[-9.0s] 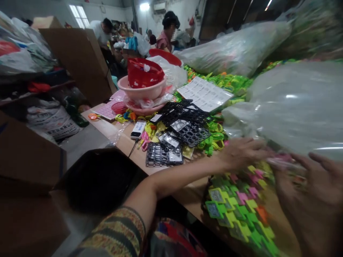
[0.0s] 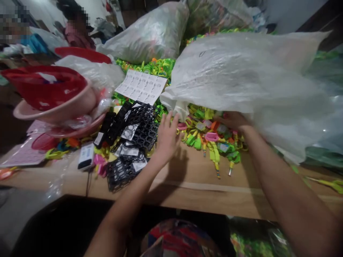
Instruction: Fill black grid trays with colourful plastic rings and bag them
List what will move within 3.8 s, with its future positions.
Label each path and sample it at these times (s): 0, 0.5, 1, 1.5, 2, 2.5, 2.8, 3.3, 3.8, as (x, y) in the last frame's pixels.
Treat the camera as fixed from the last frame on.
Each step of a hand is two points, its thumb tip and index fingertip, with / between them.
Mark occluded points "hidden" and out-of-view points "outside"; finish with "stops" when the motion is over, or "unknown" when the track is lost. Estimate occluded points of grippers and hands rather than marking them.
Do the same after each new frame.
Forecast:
black grid tray: hidden (143, 122) (182, 172) (190, 181) (189, 178) (190, 174) (190, 177) (189, 179) (191, 175)
yellow plastic ring: hidden (213, 164) (215, 165) (183, 162) (176, 164) (165, 172) (163, 170) (163, 166) (164, 166)
pink plastic ring: (212, 136) (212, 136) (212, 136) (212, 136) (212, 136) (212, 136) (212, 136) (185, 159) (175, 163)
left hand: (182, 132)/(180, 114) (149, 137)/(148, 123) (168, 163)/(166, 154) (172, 182)/(167, 161) (173, 181)/(166, 160) (169, 178)/(167, 161) (172, 179)/(169, 161) (167, 167)/(167, 157) (167, 166)/(166, 153)

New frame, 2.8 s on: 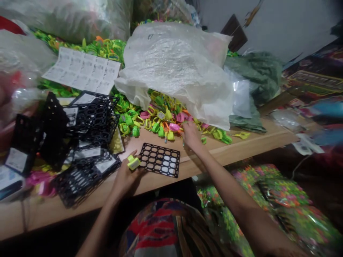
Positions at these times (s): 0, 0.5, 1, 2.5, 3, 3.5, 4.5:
black grid tray: (159, 160) (158, 161) (159, 157) (161, 161) (163, 162) (159, 165) (162, 167)
pink plastic ring: (175, 127) (147, 142) (136, 150) (133, 157) (138, 157) hidden hidden
orange plastic ring: hidden hidden hidden (147, 142) (142, 150) (136, 154) (137, 156)
yellow plastic ring: hidden hidden hidden hidden hidden (169, 129) (154, 144)
left hand: (143, 167)/(138, 152) (134, 156)/(133, 147) (135, 156)/(131, 143) (140, 154)/(140, 151) (142, 155)/(139, 143) (139, 154)/(139, 148) (143, 154)/(145, 153)
right hand: (183, 132)/(180, 128) (143, 152)/(141, 152) (143, 159)/(134, 159) (145, 155)/(140, 155) unknown

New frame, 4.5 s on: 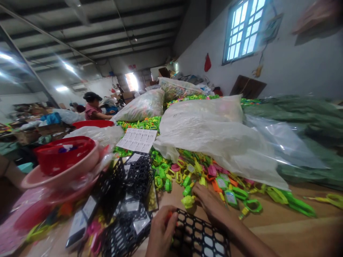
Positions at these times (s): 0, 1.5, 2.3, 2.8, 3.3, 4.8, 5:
black grid tray: (199, 237) (198, 240) (197, 245) (197, 239) (196, 229) (200, 226) (201, 227)
orange plastic ring: (171, 214) (171, 212) (169, 214) (172, 210) (175, 205) (175, 202) (179, 207)
yellow plastic ring: (188, 202) (176, 208) (176, 209) (177, 204) (178, 199) (180, 199) (182, 200)
green plastic ring: hidden (191, 191) (181, 195) (180, 204) (181, 195) (184, 193) (185, 194)
orange plastic ring: hidden (217, 187) (217, 187) (217, 187) (204, 195) (186, 225) (186, 224)
green plastic ring: hidden (252, 205) (252, 205) (252, 205) (252, 205) (249, 204) (226, 195)
left hand: (176, 213)/(179, 213) (181, 215)/(176, 195) (179, 215)/(176, 201) (179, 213)/(178, 195) (167, 206)/(166, 189) (180, 216)/(184, 207) (179, 213)/(180, 199)
right hand: (197, 198)/(194, 199) (184, 218)/(178, 220) (184, 207)/(179, 208) (197, 200)/(193, 199) (210, 209)/(206, 200) (249, 217)/(254, 216) (226, 216)/(225, 206)

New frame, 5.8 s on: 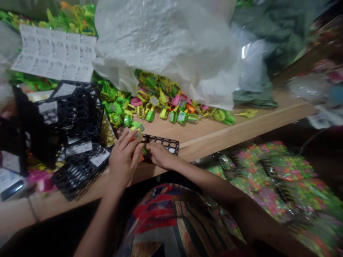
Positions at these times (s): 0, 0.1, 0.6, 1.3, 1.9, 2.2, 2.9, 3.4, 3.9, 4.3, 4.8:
black grid tray: (158, 148) (156, 150) (154, 150) (155, 152) (156, 149) (154, 153) stops
green plastic ring: (182, 118) (182, 118) (173, 129) (157, 129) (140, 147) (143, 150) (145, 149) hidden hidden hidden hidden
green plastic ring: hidden hidden hidden hidden (163, 122) (163, 122) (146, 131) (145, 142) (145, 143) hidden hidden
green plastic ring: hidden hidden hidden hidden hidden hidden (162, 122) (162, 122) (162, 121) (151, 127) (148, 133)
left hand: (141, 145)/(143, 139) (138, 144)/(140, 141) (135, 144)/(135, 134) (132, 141)/(132, 128) (139, 140)/(133, 124) (141, 137)/(135, 123) (139, 135)/(139, 120) (145, 135)/(142, 123) (145, 132)/(146, 131) (146, 133)/(146, 118) (150, 134)/(149, 125)
right hand: (151, 153)/(143, 153) (159, 135)/(153, 135) (181, 125)/(174, 124) (168, 129)/(163, 127) (148, 151)/(138, 147) (157, 133)/(155, 132) (153, 143)/(150, 142) (151, 146)/(144, 143) (172, 116)/(166, 116) (154, 135)/(148, 134) (158, 133)/(152, 130)

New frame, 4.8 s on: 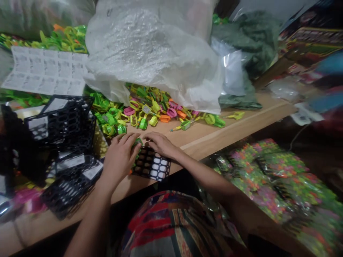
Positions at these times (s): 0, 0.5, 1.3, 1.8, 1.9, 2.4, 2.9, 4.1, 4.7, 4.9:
black grid tray: (150, 163) (149, 163) (148, 160) (147, 160) (148, 162) (146, 159) (144, 161) (146, 159) (143, 164) (143, 165)
green plastic ring: (186, 125) (172, 135) (141, 171) (134, 173) (131, 174) (130, 171) (129, 169) hidden hidden hidden
orange plastic ring: (165, 119) (165, 119) (165, 119) (165, 119) (165, 119) (161, 136) (146, 139) (136, 161) stops
yellow plastic ring: hidden hidden hidden hidden hidden (152, 120) (152, 120) (151, 121) (142, 144) (142, 149)
left hand: (142, 142)/(141, 134) (139, 150)/(140, 134) (139, 149)/(141, 134) (146, 154)/(142, 139) (138, 150)/(139, 137) (135, 148)/(137, 135) (131, 146)/(130, 133) (134, 147)/(135, 132) (131, 148)/(132, 132) (131, 149)/(131, 133)
right hand: (152, 140)/(146, 138) (175, 141)/(177, 136) (151, 174)/(146, 175) (149, 172)/(138, 172) (153, 140)/(149, 142) (162, 130)/(159, 130) (151, 146)/(144, 145) (157, 123)/(150, 123) (146, 153)/(142, 152) (149, 156)/(142, 157)

